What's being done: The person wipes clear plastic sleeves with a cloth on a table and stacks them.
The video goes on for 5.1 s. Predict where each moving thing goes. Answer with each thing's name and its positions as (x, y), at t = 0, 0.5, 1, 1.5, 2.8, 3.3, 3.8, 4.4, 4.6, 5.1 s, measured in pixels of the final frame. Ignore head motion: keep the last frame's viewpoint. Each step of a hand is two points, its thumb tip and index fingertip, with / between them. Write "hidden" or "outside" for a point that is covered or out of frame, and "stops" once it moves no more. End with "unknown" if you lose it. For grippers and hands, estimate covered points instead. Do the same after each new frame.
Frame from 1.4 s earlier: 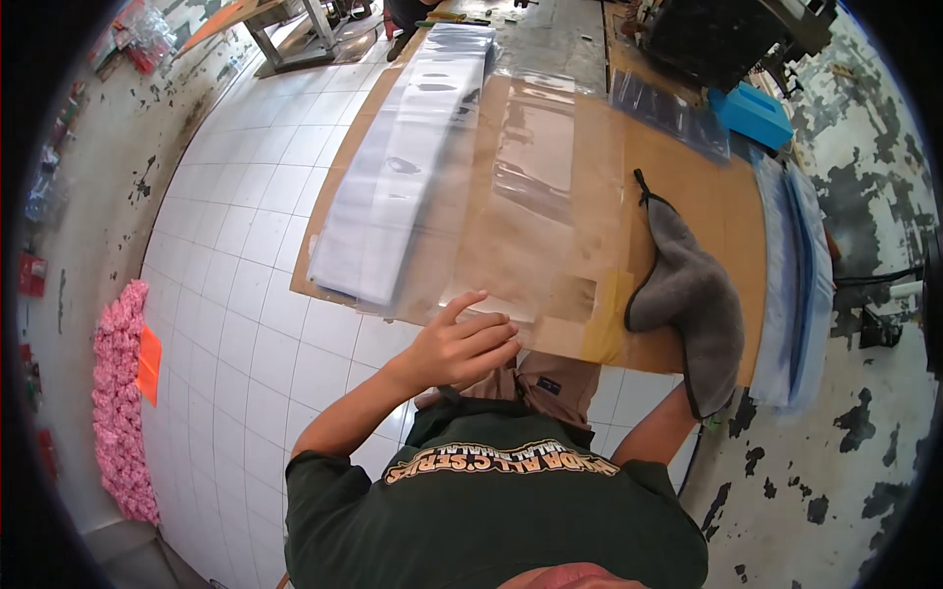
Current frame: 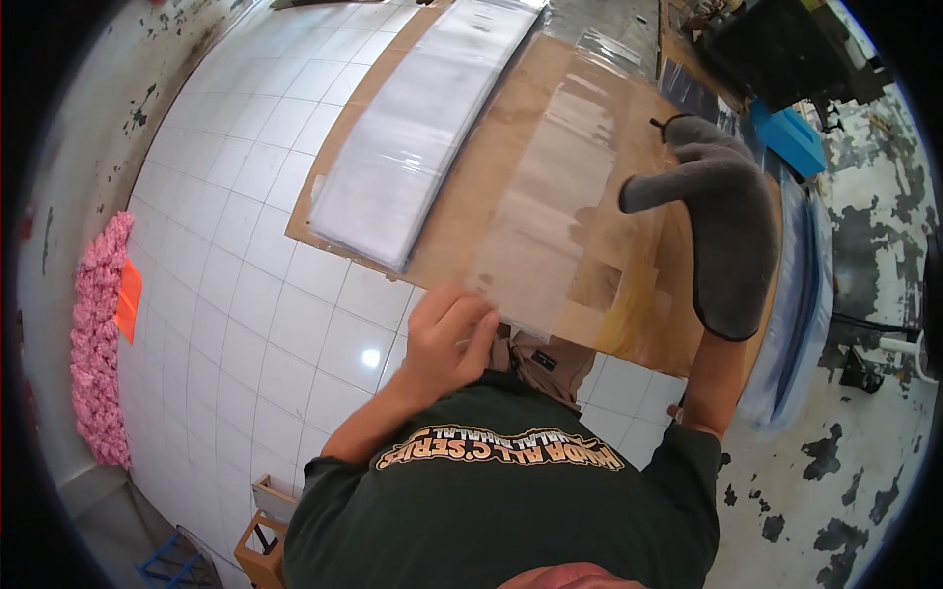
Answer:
grey and yellow cloth: (719, 214) (650, 217) (566, 230) (499, 282) (535, 213) (599, 76) (646, 64) (567, 95) (603, 48) (786, 214)
clear plastic sleeve: (553, 191) (538, 214) (542, 206) (555, 192) (540, 209) (543, 206) (524, 213) (523, 210) (526, 200) (535, 184)
left hand: (495, 314)/(490, 305) (479, 304)/(488, 316) (431, 267)/(487, 230) (419, 266)/(493, 240) (465, 330)/(466, 323) (449, 345)/(452, 344) (446, 340)/(453, 327) (451, 336)/(454, 314) (450, 326)/(452, 306) (471, 308)/(461, 278)
right hand: (727, 217)/(707, 180) (649, 185)/(626, 148) (543, 279)/(527, 240) (484, 294)/(460, 257) (490, 287)/(488, 223) (568, 72)/(583, 57) (569, 37)/(578, 39) (547, 102)/(558, 88) (595, 38)/(601, 46) (824, 218)/(805, 195)

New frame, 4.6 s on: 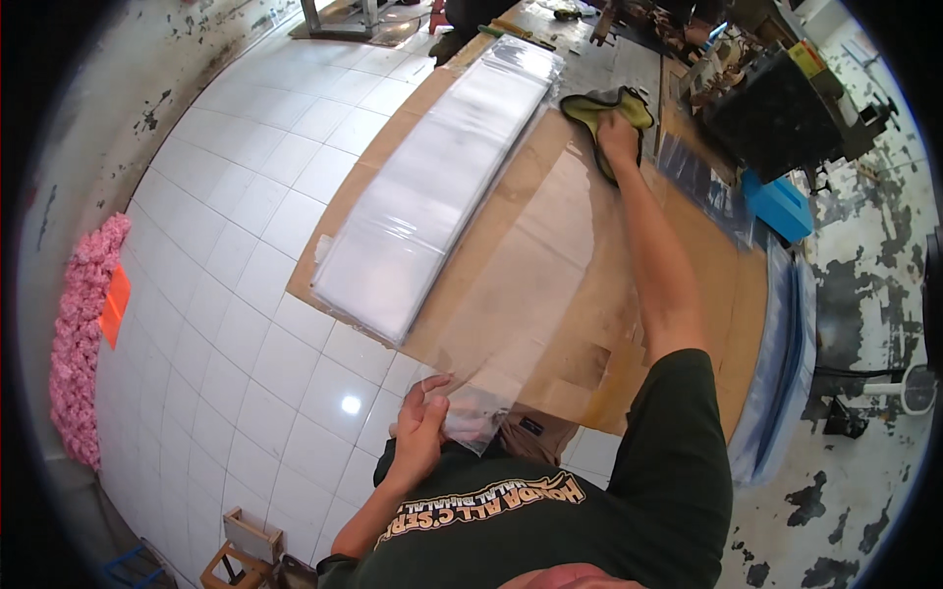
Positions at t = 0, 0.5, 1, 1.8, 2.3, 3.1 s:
grey and yellow cloth: (609, 122) (773, 290) (778, 409) (754, 328) (655, 299) (490, 333)
clear plastic sleeve: (528, 280) (538, 266) (582, 291) (554, 307) (527, 300) (553, 298)
left hand: (447, 398)/(448, 377) (468, 383)/(459, 352) (498, 335)/(546, 305) (463, 385)/(432, 356) (474, 374)/(462, 312) (463, 408)/(488, 391)
right hand: (603, 112)/(607, 120) (809, 292)/(792, 270) (809, 423)/(802, 400) (758, 328)/(780, 307) (623, 316)/(615, 282) (476, 414)/(459, 360)

